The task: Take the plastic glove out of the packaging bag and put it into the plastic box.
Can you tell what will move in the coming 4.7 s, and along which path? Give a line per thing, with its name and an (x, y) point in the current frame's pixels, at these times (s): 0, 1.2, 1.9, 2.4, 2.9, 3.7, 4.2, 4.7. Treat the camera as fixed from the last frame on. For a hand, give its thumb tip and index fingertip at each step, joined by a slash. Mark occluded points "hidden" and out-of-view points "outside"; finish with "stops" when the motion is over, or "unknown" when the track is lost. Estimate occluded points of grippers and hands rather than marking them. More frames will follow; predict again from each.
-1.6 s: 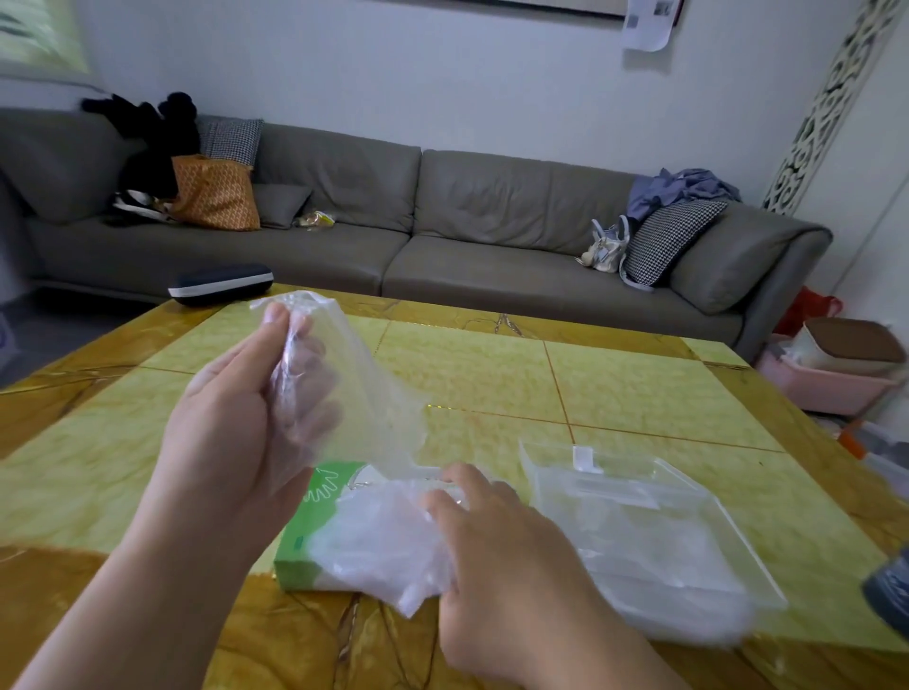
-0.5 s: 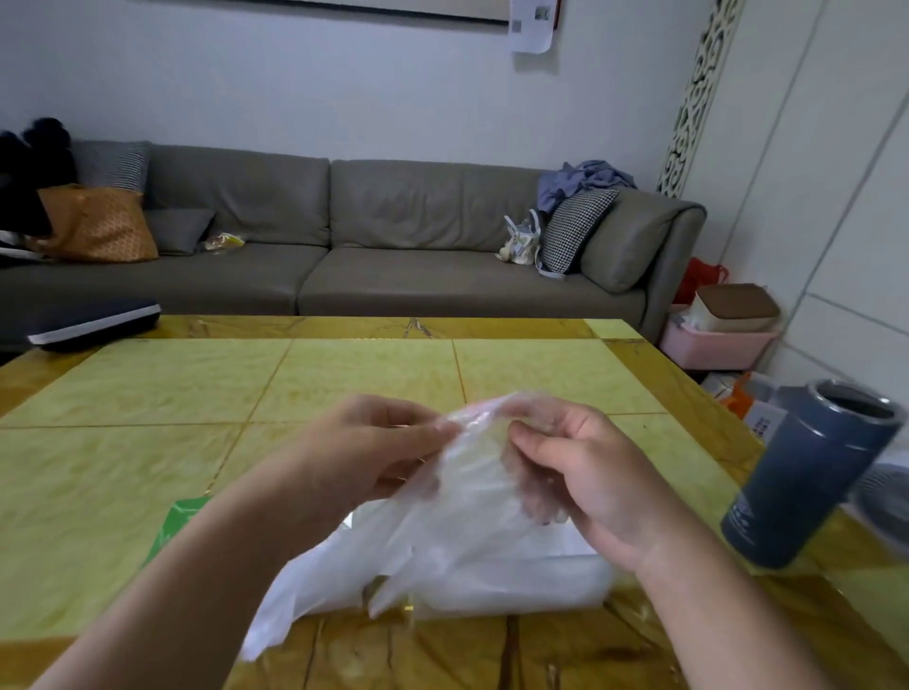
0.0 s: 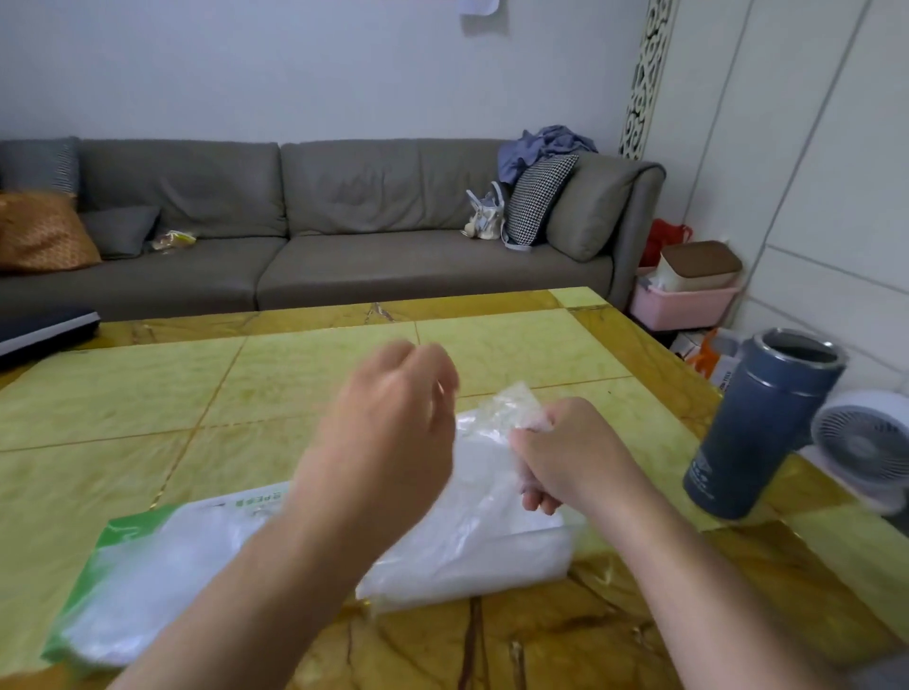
clear plastic glove: (476, 477) (469, 518) (468, 542) hidden hidden hidden hidden hidden
clear plastic glove: hidden hidden hidden hidden (201, 569) (214, 507) (244, 475) (318, 497)
green and white glove packaging bag: (192, 562) (192, 562) (192, 562) (192, 562) (192, 562) (220, 574) (196, 566) (196, 566)
left hand: (440, 387)/(454, 380) (468, 546)/(468, 506) (437, 537)/(445, 510) (259, 501)/(306, 482) (40, 524)/(107, 473) (197, 549)/(198, 548) (146, 538)/(167, 482) (250, 479)/(272, 486)
right hand: (537, 454)/(528, 479) (475, 509)/(479, 505) (482, 545)/(492, 491) (432, 481)/(392, 449) (238, 537)/(224, 546) (273, 412)/(252, 452) (390, 384)/(375, 355) (422, 462)/(384, 422)

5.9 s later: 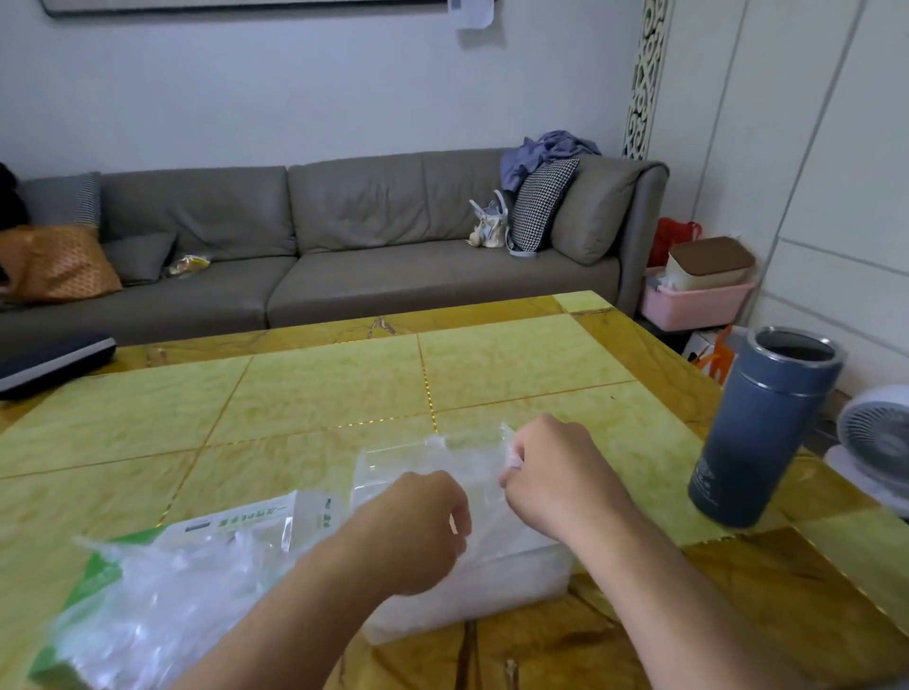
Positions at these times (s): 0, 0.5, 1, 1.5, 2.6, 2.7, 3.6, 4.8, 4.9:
clear plastic glove: (480, 491) (489, 529) (461, 560) (458, 545) hidden hidden hidden hidden hidden
clear plastic glove: hidden hidden hidden hidden hidden (148, 601) (245, 432) (474, 492) (477, 508)
left hand: (450, 529)/(465, 532) (476, 573)/(469, 531) (464, 557)/(466, 555) (422, 548)/(441, 515) (9, 555)/(53, 478) (2, 554)/(31, 511) (145, 500)/(169, 483) (442, 506)/(452, 489) (465, 532)/(460, 504)
right hand: (529, 474)/(537, 480) (546, 485)/(539, 483) (474, 513)/(470, 523) (470, 551)/(479, 525) (127, 628)/(174, 519) (130, 600)/(167, 551) (333, 379)/(304, 395) (518, 456)/(517, 467) (518, 453)/(518, 467)

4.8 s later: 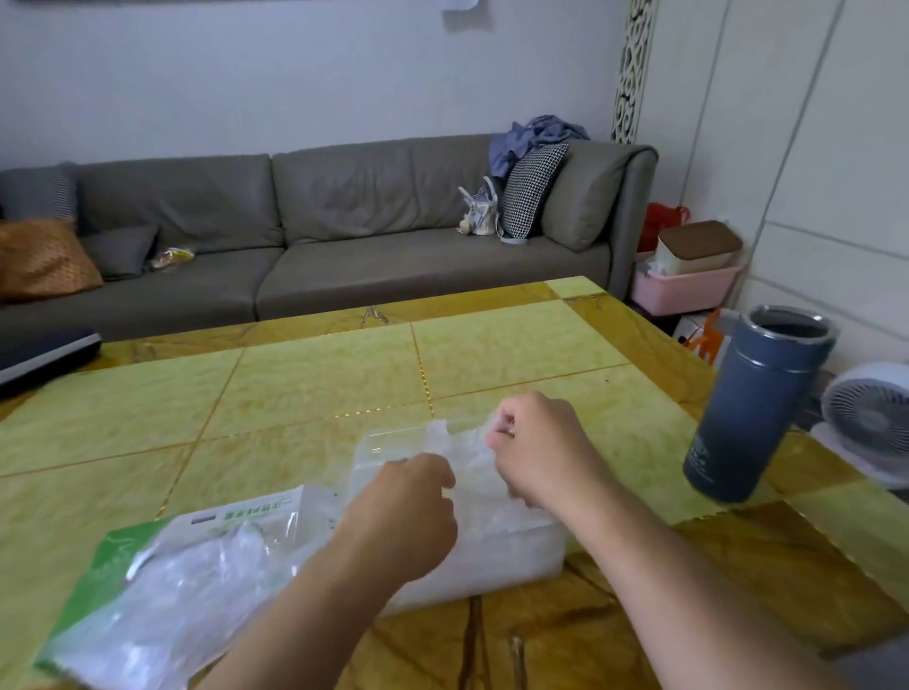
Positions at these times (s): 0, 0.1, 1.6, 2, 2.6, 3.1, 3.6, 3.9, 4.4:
clear plastic glove: (476, 477) (479, 493) (458, 513) hidden hidden hidden hidden hidden hidden
clear plastic glove: hidden hidden hidden (168, 608) (171, 533) (154, 478) (265, 448) (390, 489) (470, 465)
green and white glove packaging bag: (192, 569) (192, 569) (192, 569) (192, 569) (192, 569) (187, 594) (186, 584) stops
left hand: (444, 492)/(453, 474) (468, 516)/(461, 489) (407, 504)/(454, 479) (74, 553)/(148, 510) (123, 537)/(134, 516) (221, 561)/(207, 511) (155, 446)/(238, 456) (325, 475)/(339, 482) (440, 456)/(453, 442)
right hand: (518, 440)/(517, 451) (517, 438)/(519, 451) (491, 481)/(479, 492) (230, 589)/(195, 529) (190, 489)/(223, 512) (243, 391)/(210, 428) (373, 427)/(347, 418) (440, 416)/(443, 431) (522, 430)/(523, 450)

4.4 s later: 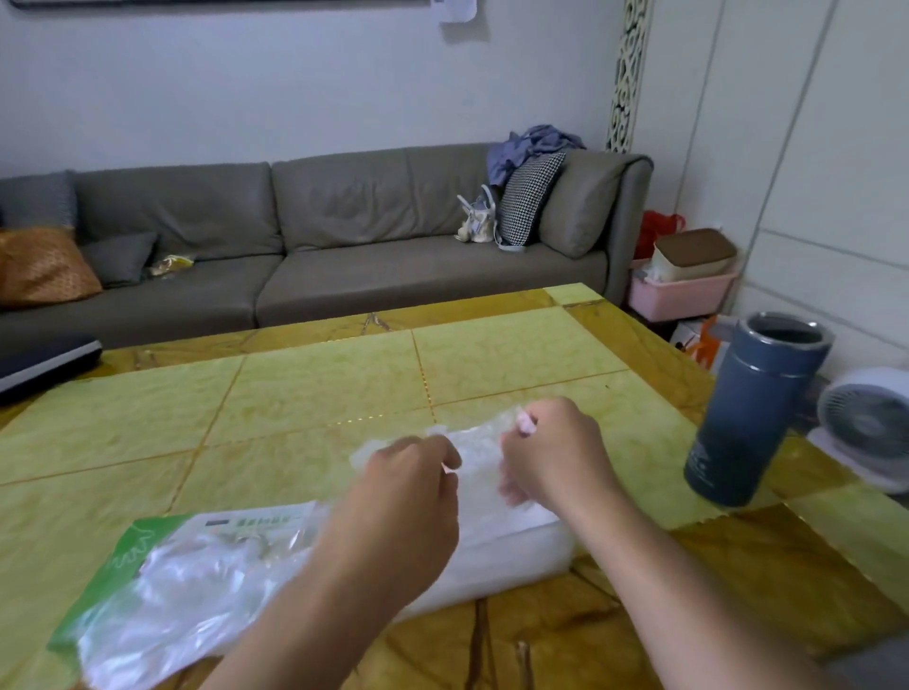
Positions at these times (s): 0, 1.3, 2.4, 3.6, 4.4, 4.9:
clear plastic glove: (476, 469) (463, 537) hidden hidden hidden hidden
clear plastic glove: hidden hidden (146, 609) (254, 470) (465, 496) (497, 504)
left hand: (447, 461)/(458, 447) (419, 563)/(460, 492) (76, 588)/(156, 541) (200, 481)/(223, 479) (444, 456)/(455, 446) (493, 567)/(476, 509)
right hand: (526, 435)/(528, 455) (495, 550)/(490, 509) (190, 647)/(163, 648) (351, 382)/(322, 386) (501, 449)/(506, 470) (546, 459)/(543, 459)

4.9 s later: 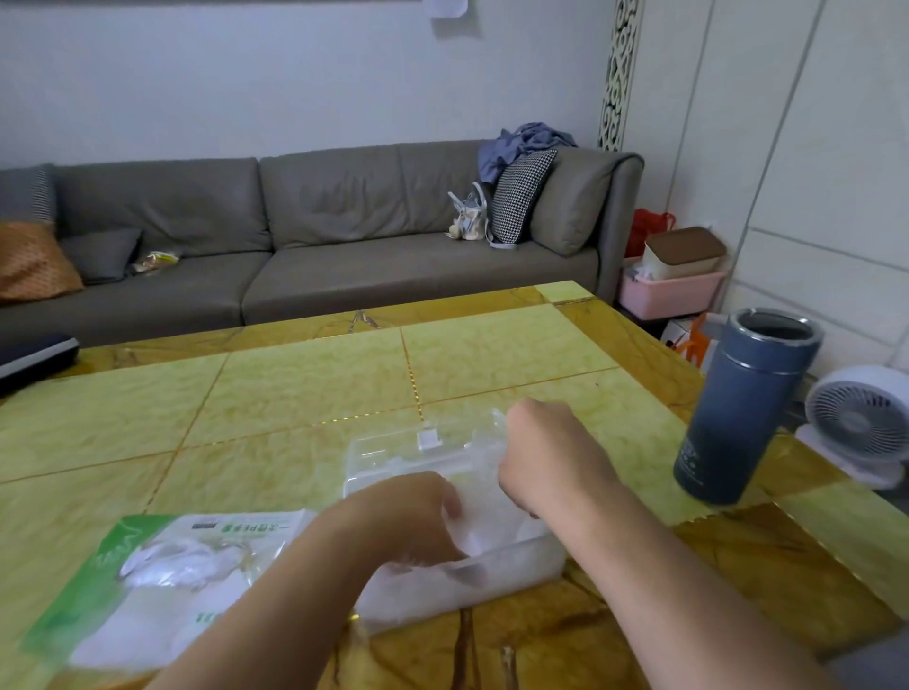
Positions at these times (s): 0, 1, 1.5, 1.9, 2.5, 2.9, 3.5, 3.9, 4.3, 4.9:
clear plastic glove: (483, 505) (463, 543) hidden hidden hidden hidden hidden hidden hidden hidden
clear plastic glove: hidden hidden hidden (166, 573) (142, 565) (99, 497) (220, 528) (275, 501) (384, 485) (458, 500)
green and white glove packaging bag: (170, 586) (170, 586) (170, 586) (172, 618) (159, 627) (170, 611) stops
left hand: (479, 570)/(462, 511) (432, 546)/(442, 535) (155, 526)/(186, 502) (143, 561)/(150, 569) (155, 597)/(147, 591) (90, 556)/(117, 530) (139, 471)/(154, 478) (269, 438)/(267, 414) (371, 436)/(354, 443) (445, 554)/(439, 512)
right hand: (533, 459)/(530, 460) (470, 523)/(470, 541) (448, 489)/(440, 495) (188, 528)/(184, 536) (155, 513)/(138, 517) (163, 388)/(132, 381) (334, 434)/(303, 411) (318, 440)/(337, 422) (406, 415)/(421, 415) (509, 480)/(503, 484)

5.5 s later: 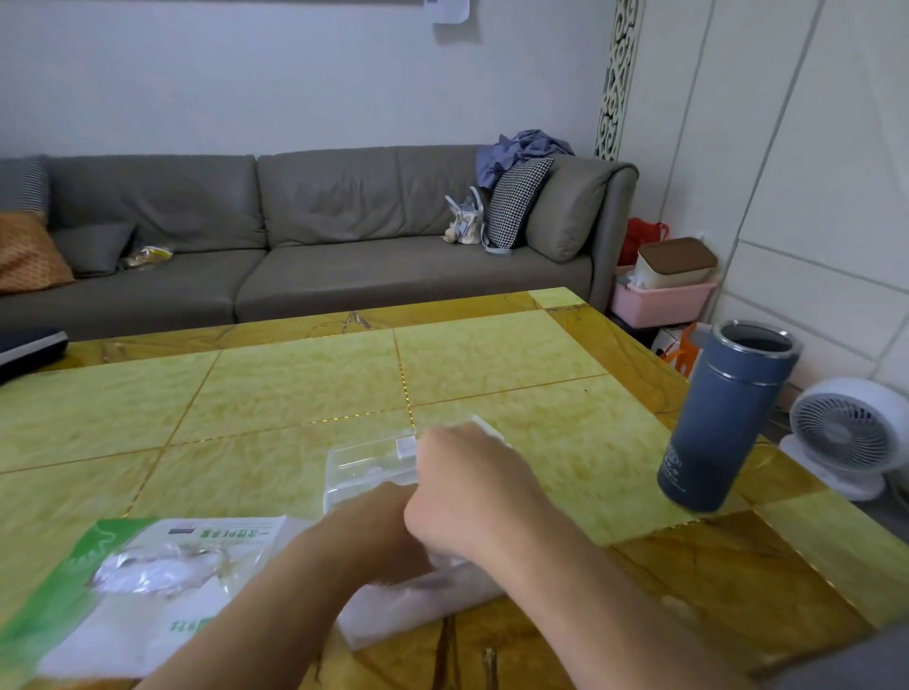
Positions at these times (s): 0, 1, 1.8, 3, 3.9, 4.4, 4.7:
clear plastic glove: hidden hidden (125, 569) (152, 437) (343, 458) (446, 508) (451, 519)
green and white glove packaging bag: (149, 595) (149, 595) (128, 629) (146, 596) stops
left hand: (437, 556)/(417, 555) (373, 586)/(402, 522) (80, 593)/(99, 557) outside/(66, 448) (270, 384)/(266, 348) (444, 555)/(421, 522) (455, 579)/(422, 548)
right hand: (448, 491)/(445, 487) (462, 515)/(458, 520) (160, 538)/(152, 540) (200, 414)/(173, 413) (411, 425)/(420, 441) (480, 467)/(499, 478) (499, 469)/(498, 466)

